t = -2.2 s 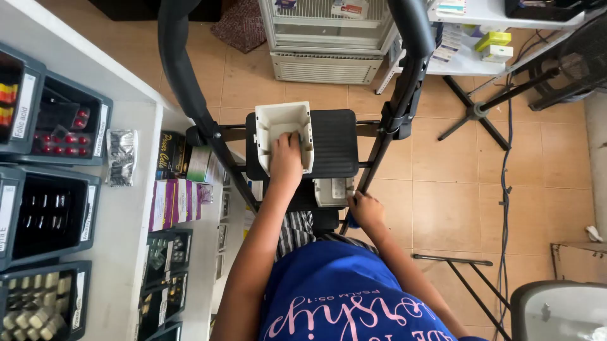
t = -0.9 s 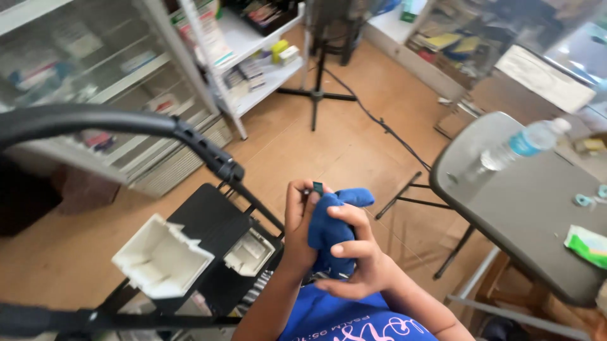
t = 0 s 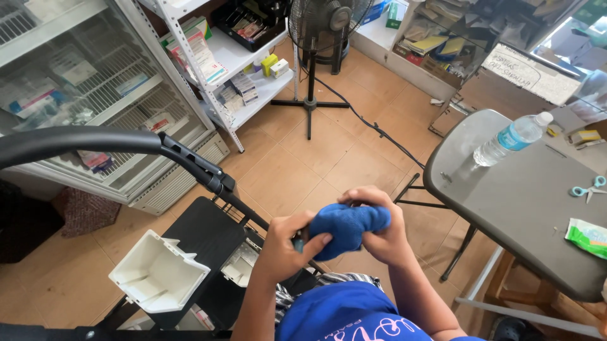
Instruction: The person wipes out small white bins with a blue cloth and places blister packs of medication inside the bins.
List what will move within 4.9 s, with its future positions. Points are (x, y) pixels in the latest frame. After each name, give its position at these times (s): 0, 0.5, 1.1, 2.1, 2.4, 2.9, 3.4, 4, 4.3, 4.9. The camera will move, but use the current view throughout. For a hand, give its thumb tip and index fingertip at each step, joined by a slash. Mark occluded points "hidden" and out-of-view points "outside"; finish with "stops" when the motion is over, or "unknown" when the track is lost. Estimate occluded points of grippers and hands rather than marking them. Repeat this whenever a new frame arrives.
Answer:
blue cloth: (345, 225) (323, 221) (303, 206) (292, 231) (281, 237) (302, 224) (296, 216) (294, 217) (294, 230) (311, 187)
teal blister strip: (300, 243) (300, 242) hidden (240, 278) (243, 269) (247, 256) (260, 252) (249, 254) (232, 255) (267, 226)
left hand: (331, 237)/(325, 223) (323, 233)/(305, 204) (271, 222)/(272, 217) (259, 255)/(258, 240) (236, 235)/(241, 239) (262, 239)/(261, 242) (289, 243)/(281, 245) (275, 241)/(268, 235) (254, 238)/(260, 233) (290, 211)/(286, 203)
right hand: (352, 226)/(353, 197) (331, 222)/(332, 205) (326, 204)/(328, 156) (313, 197)/(296, 193) (297, 209)/(291, 198) (302, 202)/(309, 188) (309, 193)/(310, 194) (310, 210)/(301, 175) (316, 220)/(325, 222) (318, 193)/(301, 178)

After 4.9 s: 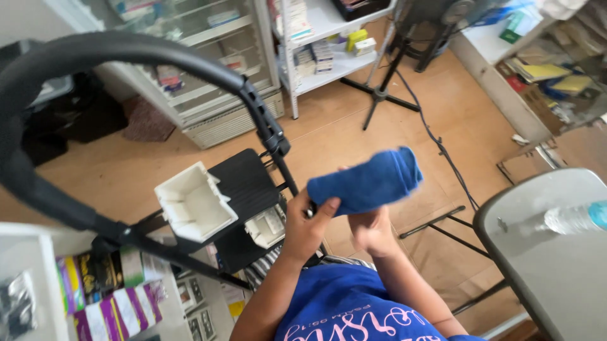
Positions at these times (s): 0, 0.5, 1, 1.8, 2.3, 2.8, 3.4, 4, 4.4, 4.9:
blue cloth: (365, 184) (388, 217) (367, 215) (358, 213) (339, 221) (358, 212) (303, 223) (312, 218) (287, 228) (265, 257)
teal blister strip: (311, 204) (354, 192) (345, 186) hidden hidden (318, 219) hidden hidden (249, 218) (195, 228)
left hand: (338, 198)/(335, 189) (347, 175)/(370, 167) (350, 183)/(371, 190) (332, 200)/(371, 175) (314, 205)/(358, 174) (296, 192)/(320, 205) (270, 204)/(287, 187) (291, 232)/(300, 191) (241, 213)/(261, 190) (183, 221)/(197, 209)
right hand: (371, 192)/(356, 170) (380, 224)/(414, 205) (363, 220)/(386, 204) (356, 218)/(368, 205) (331, 227)/(343, 217) (350, 213)/(368, 199) (309, 232)/(314, 212) (309, 224)/(315, 211) (293, 237)/(282, 223) (275, 267)/(258, 253)

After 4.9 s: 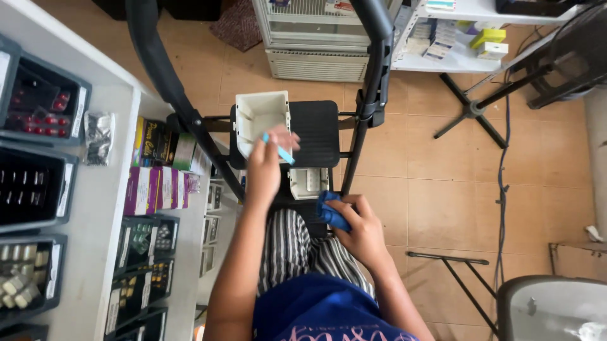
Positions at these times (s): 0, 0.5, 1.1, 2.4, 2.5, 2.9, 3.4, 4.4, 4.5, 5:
blue cloth: (332, 210) (366, 220) (364, 210) (471, 178) (512, 192) (449, 259) (487, 258) (462, 236) (458, 235) (480, 241)
teal blister strip: (279, 149) (252, 102) hidden hidden hidden hidden (488, 121) stops
small cut blister piece: hidden (379, 192) (379, 192) (487, 101) (483, 135) hidden hidden hidden hidden hidden
left hand: (272, 137)/(286, 131) (250, 116)/(234, 94) (336, 162)/(336, 155) (474, 111)/(491, 94) (470, 140)/(491, 121) (432, 251)/(435, 244) (452, 237)/(459, 224) (438, 213)/(445, 197) (433, 219)/(443, 206) (449, 231)/(454, 214)
right hand: (335, 224)/(329, 204) (367, 221)/(371, 202) (365, 213)/(379, 195) (471, 184)/(503, 179) (498, 193)/(547, 193) (443, 270)/(484, 254) (457, 249)/(523, 260) (443, 230)/(493, 227) (438, 233)/(485, 230) (451, 241)/(507, 241)

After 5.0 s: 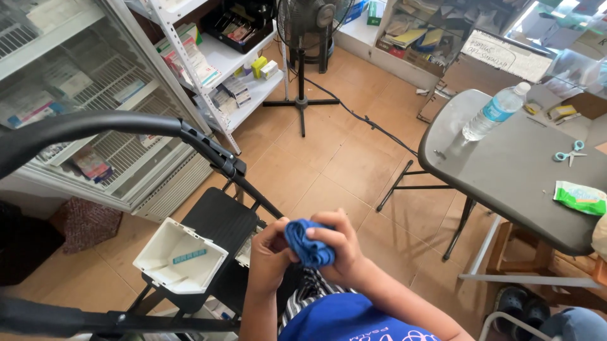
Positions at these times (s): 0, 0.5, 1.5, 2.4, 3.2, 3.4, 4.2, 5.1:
blue cloth: (308, 242) (311, 262) (266, 238) (287, 225) (284, 230) (270, 234) (281, 241) (303, 229)
left hand: (304, 246)/(302, 231) (306, 270)/(299, 253) (263, 233)/(255, 223) (256, 230)/(259, 227) (239, 228)/(242, 214) (254, 234)/(246, 217) (271, 236)/(269, 209) (283, 237)/(280, 207)
right hand: (305, 254)/(309, 234) (306, 271)/(312, 250) (275, 246)/(269, 225) (277, 231)/(292, 210) (278, 244)/(284, 216) (267, 253)/(270, 224) (282, 249)/(291, 227) (285, 241)/(304, 218)

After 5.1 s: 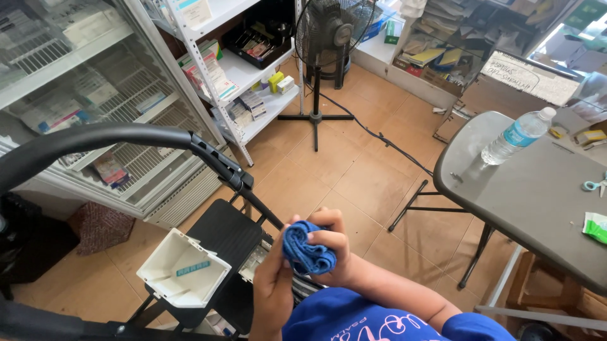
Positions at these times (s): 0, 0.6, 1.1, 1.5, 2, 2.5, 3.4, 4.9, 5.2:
blue cloth: (307, 249) (296, 260) (300, 223) (260, 251) (292, 257) (295, 258) (278, 319) (247, 332) (258, 318)
small cut blister piece: hidden (269, 239) (231, 251) (174, 271) (185, 274) (185, 274) (185, 274) (185, 274) hidden
small white bin: (253, 262) (253, 262) (253, 262) (253, 262) (253, 262) (259, 268) outside outside outside
bunch of silver blister packs: hidden hidden hidden (263, 261) (263, 261) (263, 261) (255, 314) hidden outside
left hand: (287, 256)/(286, 225) (263, 242)/(254, 233) (226, 264)/(218, 253) (161, 285)/(152, 279) (186, 299)/(182, 286) (200, 330)/(196, 319) (259, 334)/(232, 337) outside/(192, 335) outside
right hand: (289, 261)/(309, 238) (288, 270)/(302, 248) (304, 223)/(302, 210) (265, 259)/(256, 242) (283, 250)/(261, 246) (273, 256)/(278, 246) (260, 328)/(258, 319) outside/(240, 335) (232, 312)/(232, 302)

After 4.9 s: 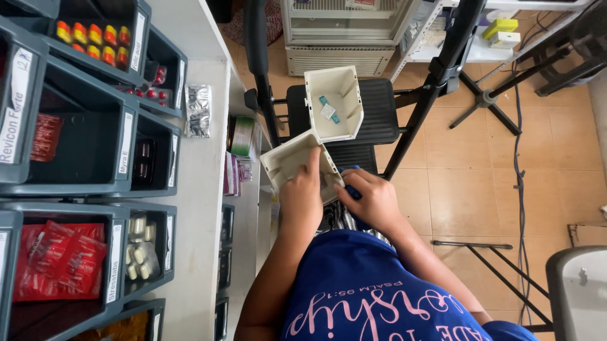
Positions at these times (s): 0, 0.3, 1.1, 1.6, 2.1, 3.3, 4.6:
blue cloth: (353, 188) (374, 187) (380, 127) (379, 126) (386, 127) (336, 78) (361, 175)
small white bin: (300, 168) (322, 145) (338, 80) (338, 79) (332, 80) stops
bunch of silver blister packs: hidden (275, 187) (265, 203) (270, 199) (269, 194) (285, 183) (307, 193)
left hand: (314, 187)/(313, 149) (300, 187)/(256, 153) (270, 198)/(230, 169) (274, 192)/(237, 163) (272, 185)/(231, 156) (298, 170)/(271, 142) (313, 178)/(310, 176)
right hand: (337, 187)/(345, 184) (361, 164)/(367, 158) (370, 92)/(378, 91) (367, 93)/(376, 91) (372, 97)/(383, 94) (323, 93)/(322, 93) (353, 172)/(355, 147)

